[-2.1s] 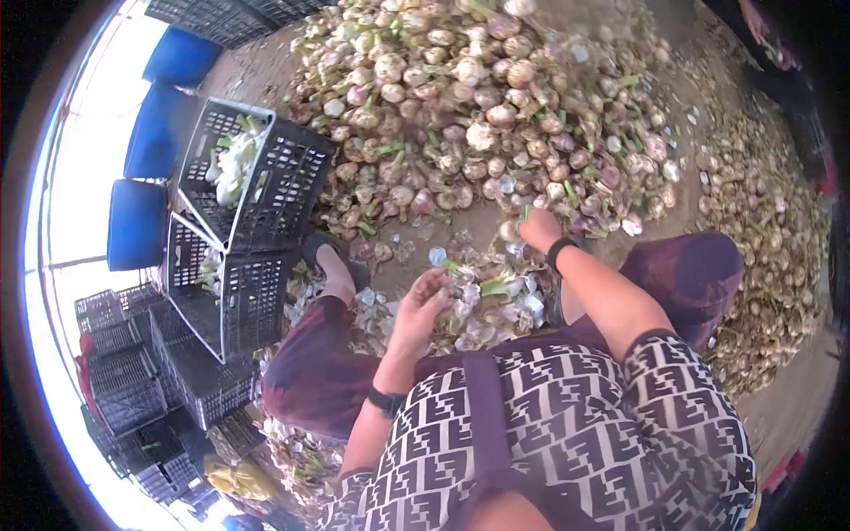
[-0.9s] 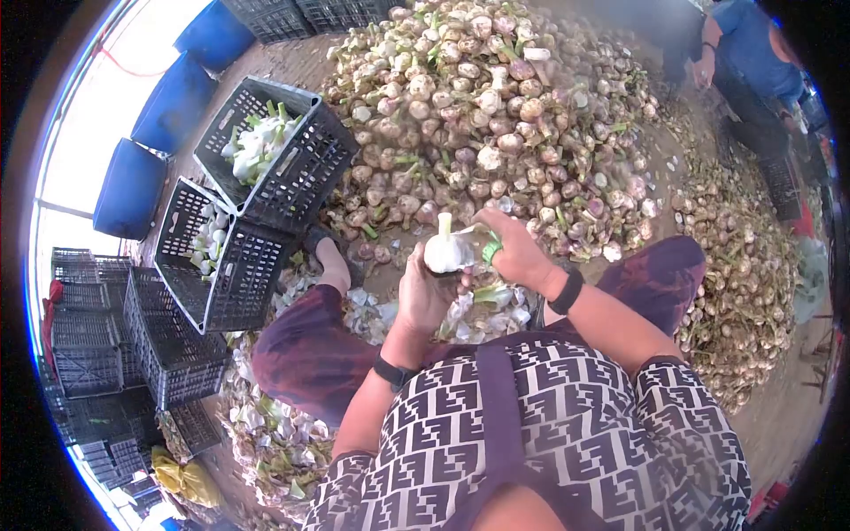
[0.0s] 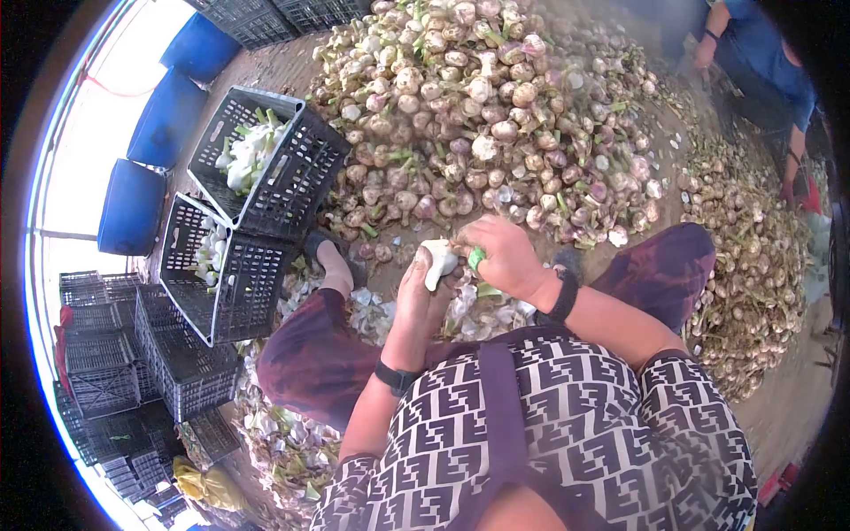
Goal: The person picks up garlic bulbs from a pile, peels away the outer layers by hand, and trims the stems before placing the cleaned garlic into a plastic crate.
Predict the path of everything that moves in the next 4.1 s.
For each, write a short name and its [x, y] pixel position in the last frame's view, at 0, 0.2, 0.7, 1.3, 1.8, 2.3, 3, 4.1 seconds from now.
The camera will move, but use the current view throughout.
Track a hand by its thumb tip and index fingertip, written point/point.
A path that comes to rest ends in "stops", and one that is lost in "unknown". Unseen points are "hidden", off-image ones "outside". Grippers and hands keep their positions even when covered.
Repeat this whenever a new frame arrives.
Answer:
small green-handled knife: [475, 258] [475, 264] [489, 265] [507, 239] [521, 220] [492, 254] [506, 231] [477, 255]
pink-tinged garlic bulb with green stem: hidden hidden hidden hidden [462, 242] [446, 255] [454, 254] [438, 254]
left hand: [418, 248]/[444, 242] [434, 255]/[452, 250] [460, 280]/[441, 255] [345, 195]/[355, 191] [470, 256]/[455, 228] [464, 274]/[436, 236] [428, 244]/[451, 230] [420, 247]/[441, 238]
right hand: [476, 254]/[466, 240] [478, 250]/[471, 237] [471, 259]/[463, 256] [559, 226]/[568, 216] [499, 217]/[498, 220] [469, 248]/[456, 231] [484, 224]/[472, 210] [477, 254]/[468, 242]

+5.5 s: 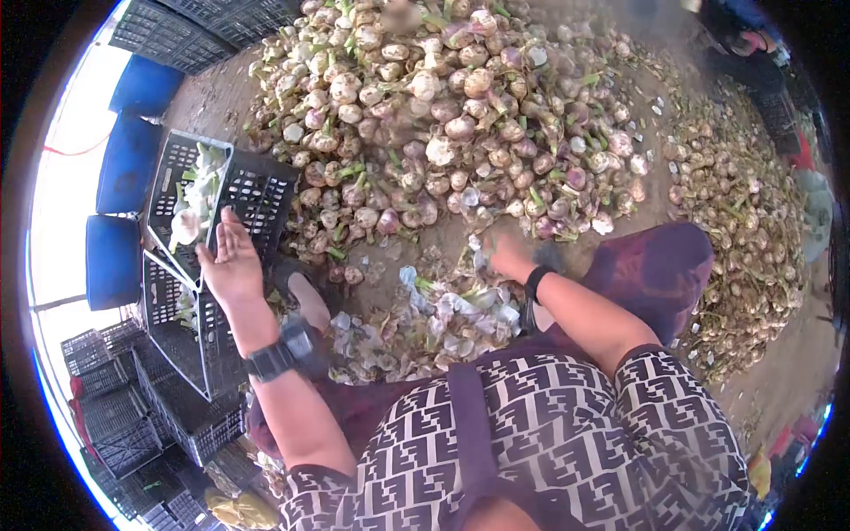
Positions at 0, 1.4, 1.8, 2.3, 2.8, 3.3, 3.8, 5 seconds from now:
small green-handled knife: hidden [459, 308] [469, 303] [463, 307] [504, 238] [434, 323] [461, 294] [467, 266]
garlic bulb with long pale green stem: hidden [414, 312] [418, 313] [419, 307] [387, 305] [397, 322] [406, 331] [414, 321]
left hand: [198, 246]/[221, 221] [429, 326]/[403, 290] [384, 295]/[433, 300] [399, 309]/[420, 282] [371, 316]/[388, 288] [393, 328]/[398, 292] [390, 337]/[406, 310] [430, 345]/[406, 302]
right hand: [491, 252]/[491, 242] [431, 305]/[426, 286] [456, 293]/[438, 271] [464, 295]/[450, 263] [486, 217]/[487, 189] [431, 319]/[421, 309] [454, 284]/[448, 273] [479, 260]/[462, 248]

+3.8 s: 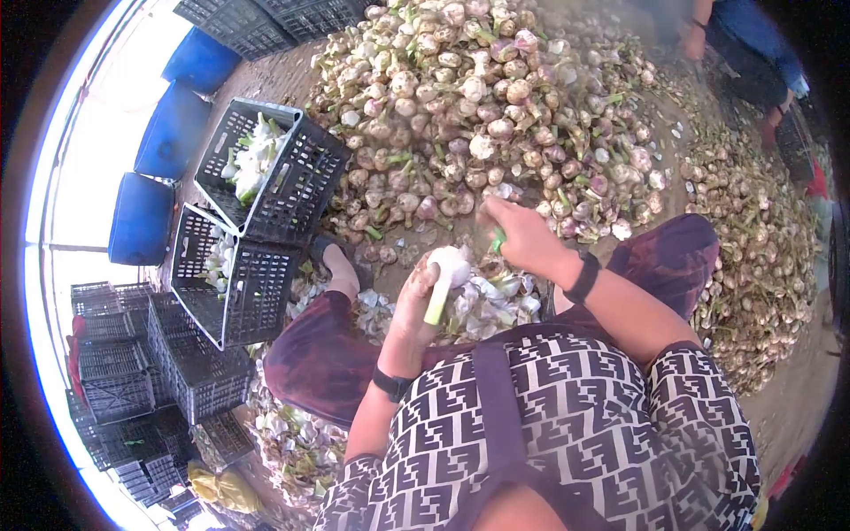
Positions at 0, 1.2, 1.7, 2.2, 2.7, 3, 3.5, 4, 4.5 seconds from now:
small green-handled knife: [498, 242] [503, 225] [474, 261] [462, 267] [487, 236] [489, 231] [492, 225] [495, 219] [476, 243]
garlic bulb with long pale green stem: [448, 267] [454, 262] [441, 253] [439, 258] [437, 261] [400, 235] hidden hidden hidden
large white garlic bulb with green stem: hidden hidden hidden hidden hidden hidden hidden [464, 223] [440, 242]
left hand: [434, 266]/[448, 253] [468, 280]/[448, 247] [446, 272]/[421, 229] [449, 275]/[426, 241] [446, 272]/[421, 243] [392, 229]/[401, 227] [378, 226]/[382, 220] [446, 253]/[436, 232] [462, 261]/[435, 223]
right hand: [493, 232]/[489, 222] [514, 220]/[501, 209] [458, 254]/[459, 241] [458, 261]/[460, 249] [493, 236]/[488, 231] [502, 309]/[497, 309] [514, 220]/[505, 202] [481, 219]/[485, 224] [450, 237]/[445, 232]

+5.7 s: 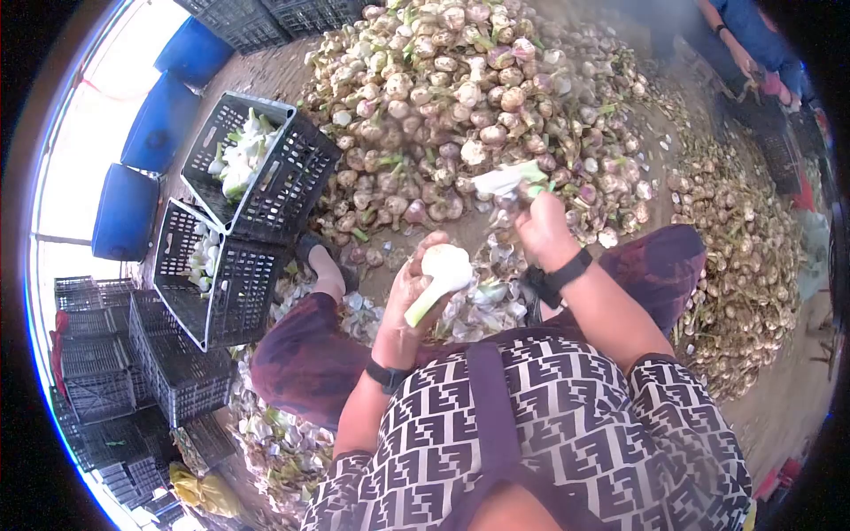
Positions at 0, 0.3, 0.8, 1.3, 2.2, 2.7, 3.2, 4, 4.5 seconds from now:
small green-handled knife: [534, 191] [480, 270] [461, 275] [473, 257] hidden hidden [484, 243] [484, 265] [519, 255]
large white garlic bulb with green stem: [446, 268] [422, 254] [428, 259] [449, 264] hidden hidden hidden hidden hidden
brownish garlic bulb: hidden hidden [500, 217] [500, 217] [500, 217] [484, 220] [446, 244] [427, 208] [457, 214]
left hand: [424, 276]/[442, 241] [399, 249]/[421, 236] [413, 250]/[425, 243] [456, 277]/[455, 249] [316, 225]/[328, 217] [442, 249]/[441, 242] [457, 261]/[436, 234] [439, 255]/[433, 239] [407, 252]/[404, 244]
right hand: [518, 182]/[511, 175] [475, 263]/[455, 237] [467, 264]/[459, 253] [478, 246]/[478, 237] [511, 249]/[506, 243] [482, 223]/[477, 216] [458, 236]/[455, 228] [468, 258]/[464, 249] [520, 253]/[517, 246]

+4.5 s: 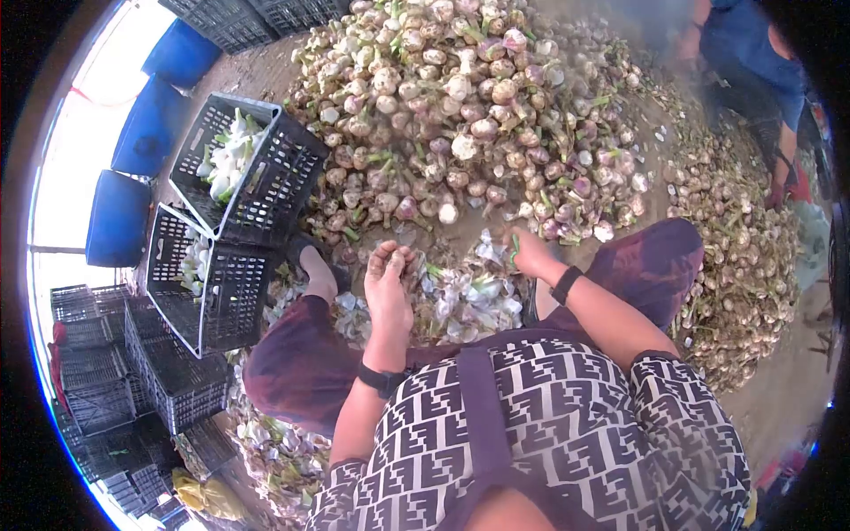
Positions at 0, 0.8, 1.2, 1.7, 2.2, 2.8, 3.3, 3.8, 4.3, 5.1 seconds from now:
small green-handled knife: [513, 252] [495, 251] [482, 250] [477, 261] [487, 259] [509, 228] [467, 269] [453, 276] [488, 254] hidden
purple garlic bulb with green stem: hidden hidden [443, 244] [441, 258] [445, 262] [441, 254] [419, 265] [428, 268] [435, 265] [212, 160]
left hand: [397, 253]/[393, 245] [430, 243]/[427, 230] [456, 259]/[444, 231] [456, 275]/[428, 238] [415, 251]/[438, 243] [420, 277]/[432, 230] [394, 254]/[411, 243] [407, 249]/[424, 247] [449, 281]/[432, 252] [235, 220]/[254, 208]
right hand: [514, 249]/[510, 243] [488, 214]/[488, 213] [468, 244]/[462, 235] [455, 253]/[458, 247] [467, 248]/[456, 224] [487, 217]/[479, 210] [458, 257]/[443, 231] [454, 258]/[455, 251] [500, 259]/[493, 256] [494, 302]/[487, 299]

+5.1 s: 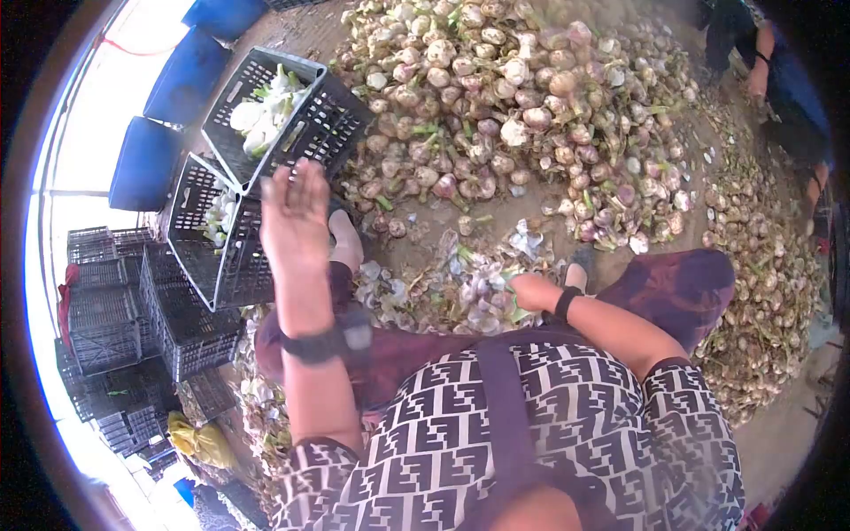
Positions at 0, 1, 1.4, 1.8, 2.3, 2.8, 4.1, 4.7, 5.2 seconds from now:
small green-handled knife: hidden [507, 247] [513, 248] [519, 255] [506, 265] [493, 282] [480, 266] [493, 226] [498, 209]
small garlic bulb with green stem: hidden [469, 238] [480, 241] [471, 242] [465, 253] [471, 254] [456, 258] [339, 220] hidden
left hand: [265, 182]/[288, 170] [477, 252]/[470, 218] [494, 261]/[475, 221] [478, 256]/[468, 221] [447, 227]/[480, 244] [485, 253]/[480, 236] [478, 267]/[438, 204] [299, 226]/[335, 203] [375, 218]/[378, 214]
right hand: [520, 296]/[514, 292] [492, 246]/[478, 228] [487, 237]/[489, 234] [494, 242]/[490, 231] [493, 252]/[483, 233] [488, 276]/[470, 249] [483, 263]/[486, 256] [507, 296]/[502, 291] [507, 207]/[502, 198]

